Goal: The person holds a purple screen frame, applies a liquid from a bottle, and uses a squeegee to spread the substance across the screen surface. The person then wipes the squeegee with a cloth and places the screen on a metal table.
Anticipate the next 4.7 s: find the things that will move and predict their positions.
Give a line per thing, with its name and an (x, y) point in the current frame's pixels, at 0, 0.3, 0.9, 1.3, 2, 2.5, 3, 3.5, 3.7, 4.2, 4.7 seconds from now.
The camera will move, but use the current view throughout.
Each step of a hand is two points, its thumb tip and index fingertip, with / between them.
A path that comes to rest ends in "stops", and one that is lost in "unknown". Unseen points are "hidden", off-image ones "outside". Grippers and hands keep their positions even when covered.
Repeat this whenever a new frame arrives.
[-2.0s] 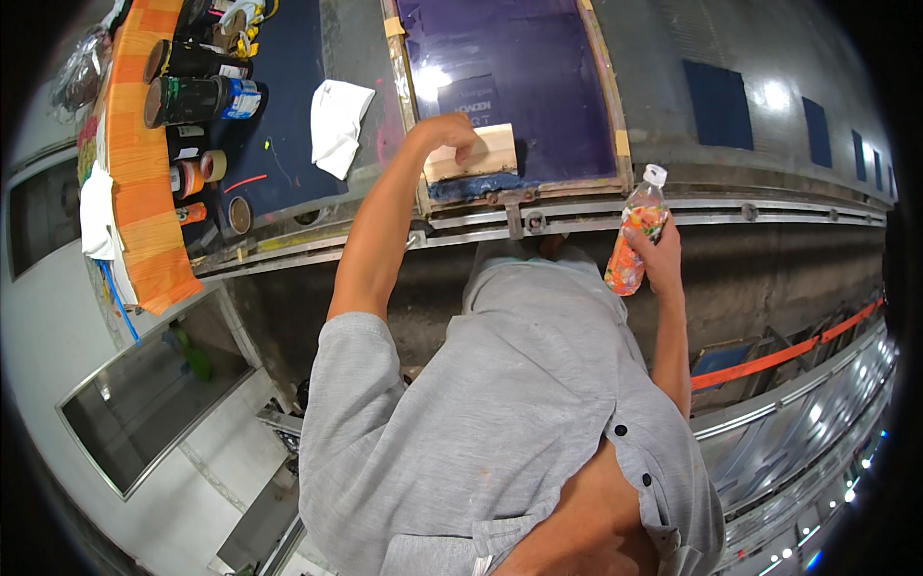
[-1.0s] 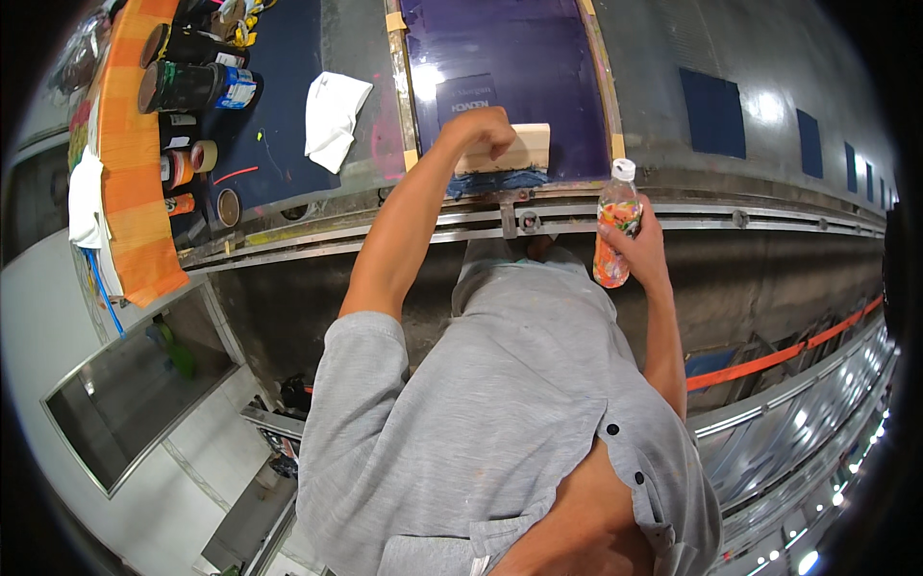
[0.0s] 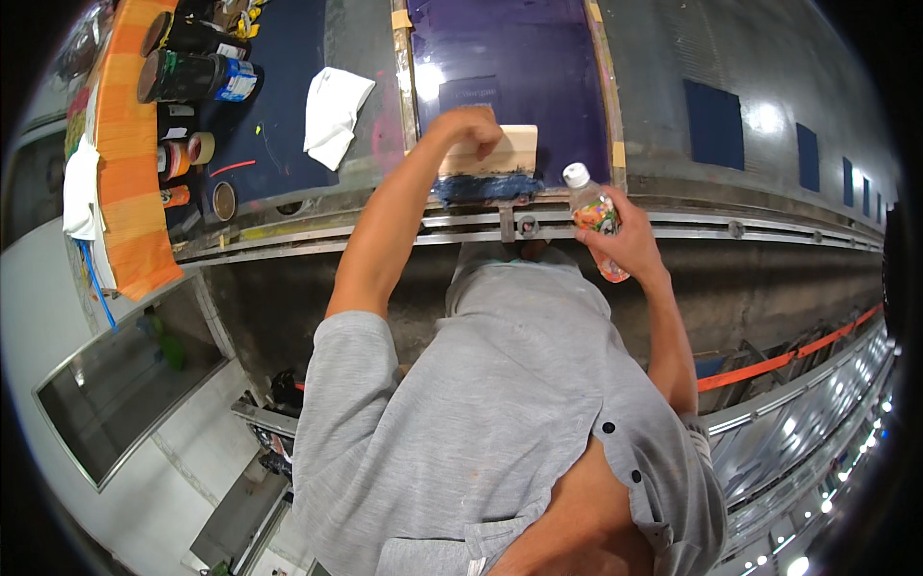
wooden-handled squeegee: (490, 158) (490, 149) (491, 149) (490, 182) (492, 145) (493, 149) (468, 142) (463, 159) (466, 148) (471, 175) (392, 155)
plastic bottle with orange label and white cap: (597, 220) (570, 236) (558, 245) (627, 247) (643, 246) (614, 241) (616, 239) (613, 249) (614, 247) (617, 242) (619, 250)
left hand: (478, 156)/(477, 147) (474, 149)/(479, 146) (477, 145)/(481, 142) (487, 196)/(501, 174) (476, 146)/(478, 130) (474, 162)/(483, 145) (454, 145)/(455, 140) (453, 159)/(456, 133) (451, 156)/(454, 142) (455, 188)/(462, 168) (394, 158)/(391, 149)
right hand: (584, 234)/(598, 193) (555, 252)/(571, 215) (534, 234)/(549, 239) (612, 244)/(612, 221) (635, 240)/(636, 221) (603, 266)/(612, 220) (607, 261)/(615, 218) (605, 269)/(615, 231) (606, 267)/(616, 230) (607, 261)/(619, 222) (607, 267)/(622, 230)

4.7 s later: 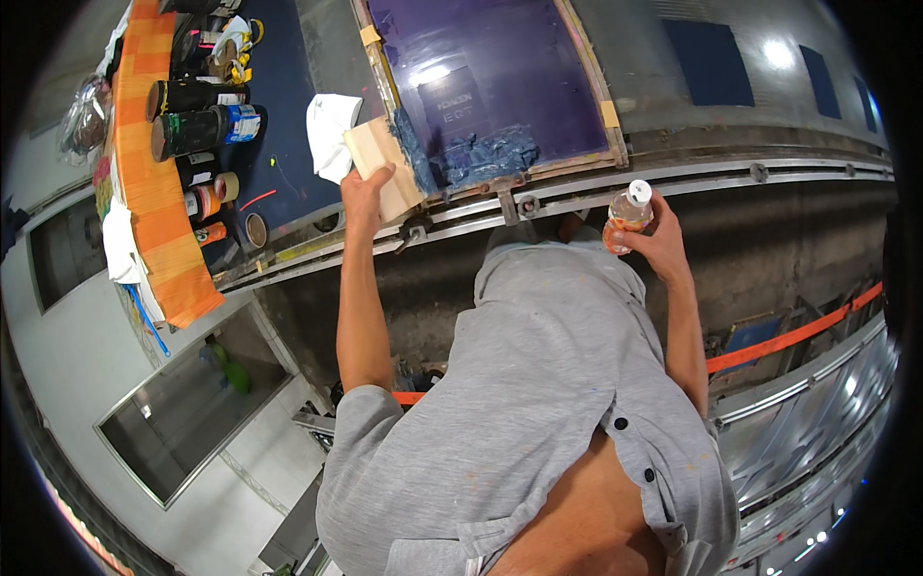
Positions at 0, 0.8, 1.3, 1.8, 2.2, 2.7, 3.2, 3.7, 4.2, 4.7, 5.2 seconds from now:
wooden-handled squeegee: (389, 164) (395, 158) (497, 131) (487, 137) (460, 150) (466, 149) (470, 179) (468, 138) (470, 159) (482, 135) (449, 130)
left hand: (390, 166)/(388, 158) (393, 161)/(389, 153) (487, 138)/(484, 124) (471, 146)/(473, 143) (450, 156)/(452, 153) (456, 145)/(459, 131) (463, 187)/(468, 177) (454, 137)/(460, 126) (456, 170)/(460, 161) (473, 146)/(471, 137) (440, 137)/(439, 129)

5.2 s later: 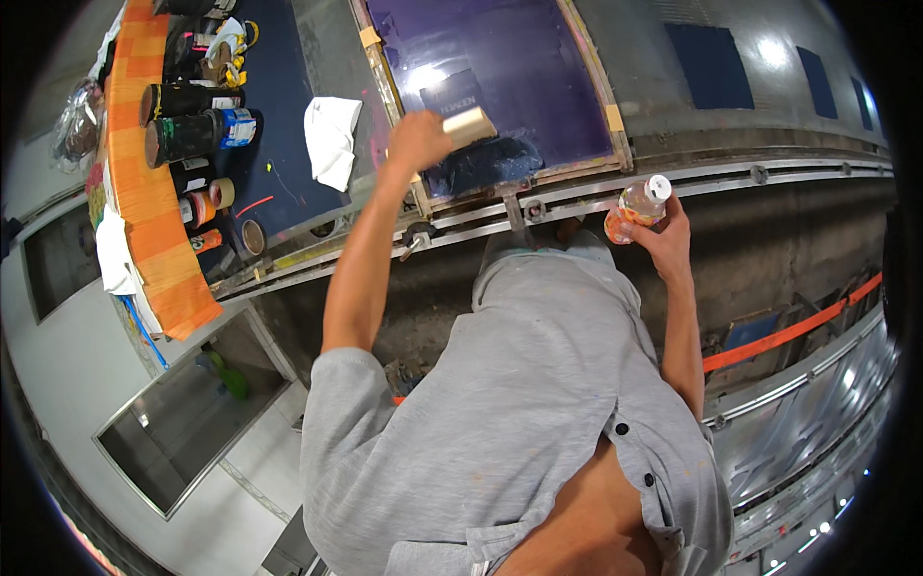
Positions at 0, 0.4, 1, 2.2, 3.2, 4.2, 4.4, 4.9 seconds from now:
wooden-handled squeegee: (451, 134) (463, 153) (492, 143) (472, 145) (488, 187) (471, 152) (464, 147) (465, 137)
left hand: (443, 141)/(441, 133) (450, 153)/(450, 142) (481, 145)/(482, 134) (465, 154)/(466, 141) (490, 199)/(497, 179) (458, 159)/(457, 142) (452, 146)/(452, 134) (458, 138)/(456, 133)

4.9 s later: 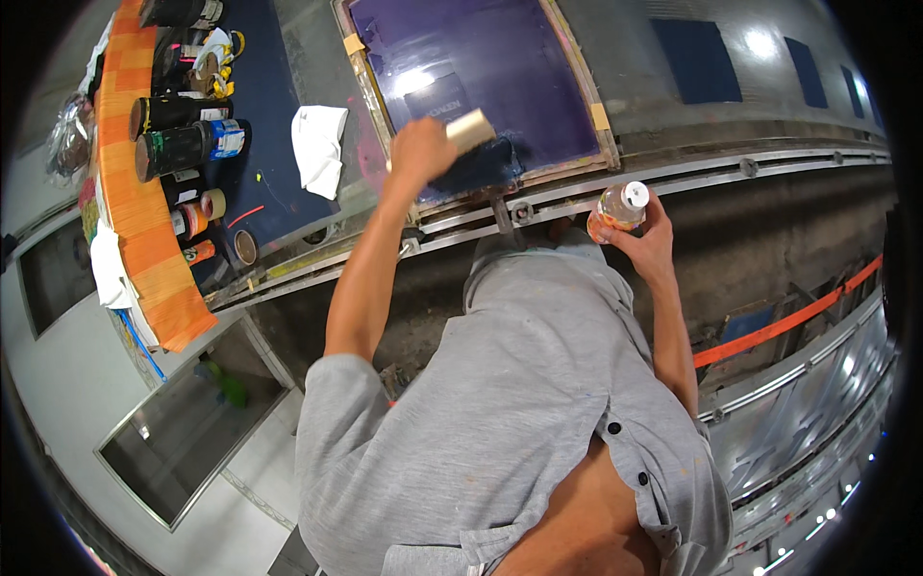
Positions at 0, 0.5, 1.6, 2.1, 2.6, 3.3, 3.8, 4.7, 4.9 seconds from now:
wooden-handled squeegee: (451, 141) (469, 146) (472, 201) (475, 151) (467, 146) (474, 161) (455, 170) (475, 198) (464, 187)
plastic bottle with orange label and white cap: (617, 212) (616, 210) (604, 207) (595, 211) (555, 237) (583, 219) (606, 218) stops
left hand: (444, 143)/(443, 137) (465, 156)/(465, 147) (474, 212)/(481, 193) (467, 149)/(467, 140) (450, 148)/(454, 143) (464, 167)/(471, 151) (445, 181)/(448, 173) (475, 209)/(483, 187) (454, 194)/(459, 183)
right hand: (605, 232)/(623, 190) (604, 229)/(619, 190) (591, 229)/(606, 180) (583, 234)/(597, 184) (532, 235)/(554, 223) (575, 230)/(577, 196) (602, 231)/(601, 196) (599, 231)/(604, 195) (602, 231)/(608, 193)

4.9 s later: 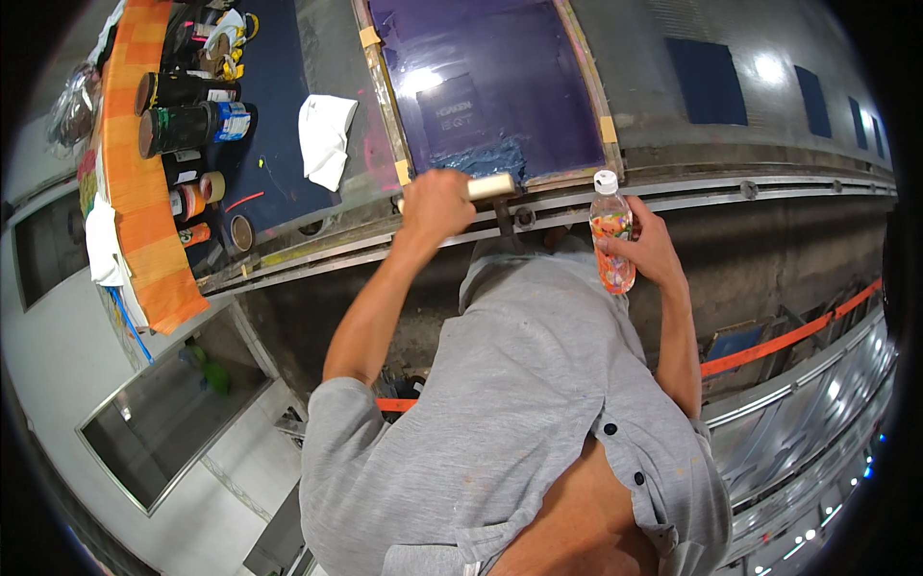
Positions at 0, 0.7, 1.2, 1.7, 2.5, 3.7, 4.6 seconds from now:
wooden-handled squeegee: (469, 189) (474, 148) (458, 158) (460, 160) (471, 140) (465, 156) (486, 151)
left hand: (458, 195)/(463, 184) (466, 150)/(468, 144) (449, 165)/(451, 157) (447, 162)/(452, 139) (464, 148)/(464, 139) (456, 156)/(458, 148) (478, 150)/(477, 144)

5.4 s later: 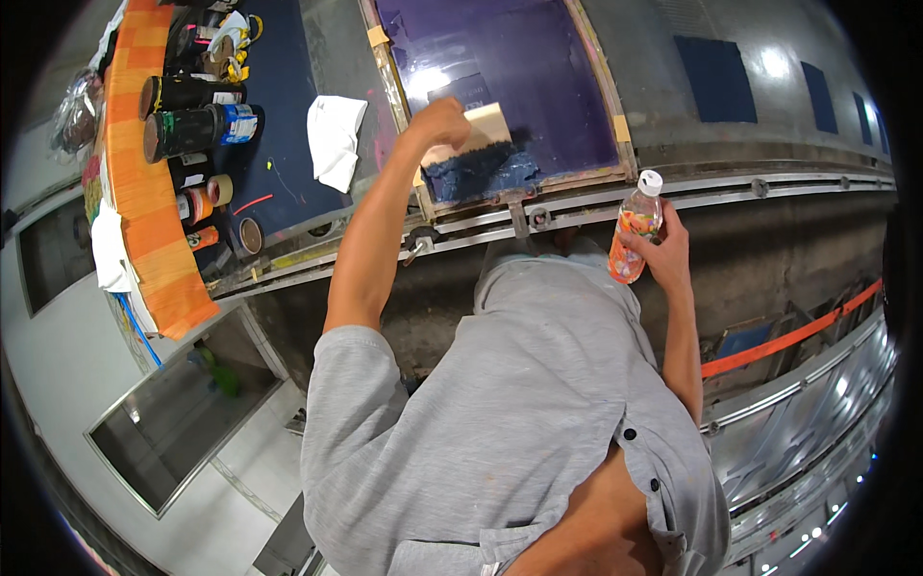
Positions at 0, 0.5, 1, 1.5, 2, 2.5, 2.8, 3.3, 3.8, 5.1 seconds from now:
wooden-handled squeegee: (467, 138) (483, 160) (495, 140) (497, 182) (473, 155) (484, 196) (480, 135) (487, 167) (470, 113) (468, 157)
left hand: (456, 140)/(456, 129) (474, 174)/(479, 154) (490, 145)/(490, 135) (499, 197)/(506, 173) (463, 154)/(462, 139) (483, 204)/(491, 185) (471, 143)/(469, 137) (481, 180)/(487, 160) (457, 117)/(458, 112) (454, 154)/(456, 135)

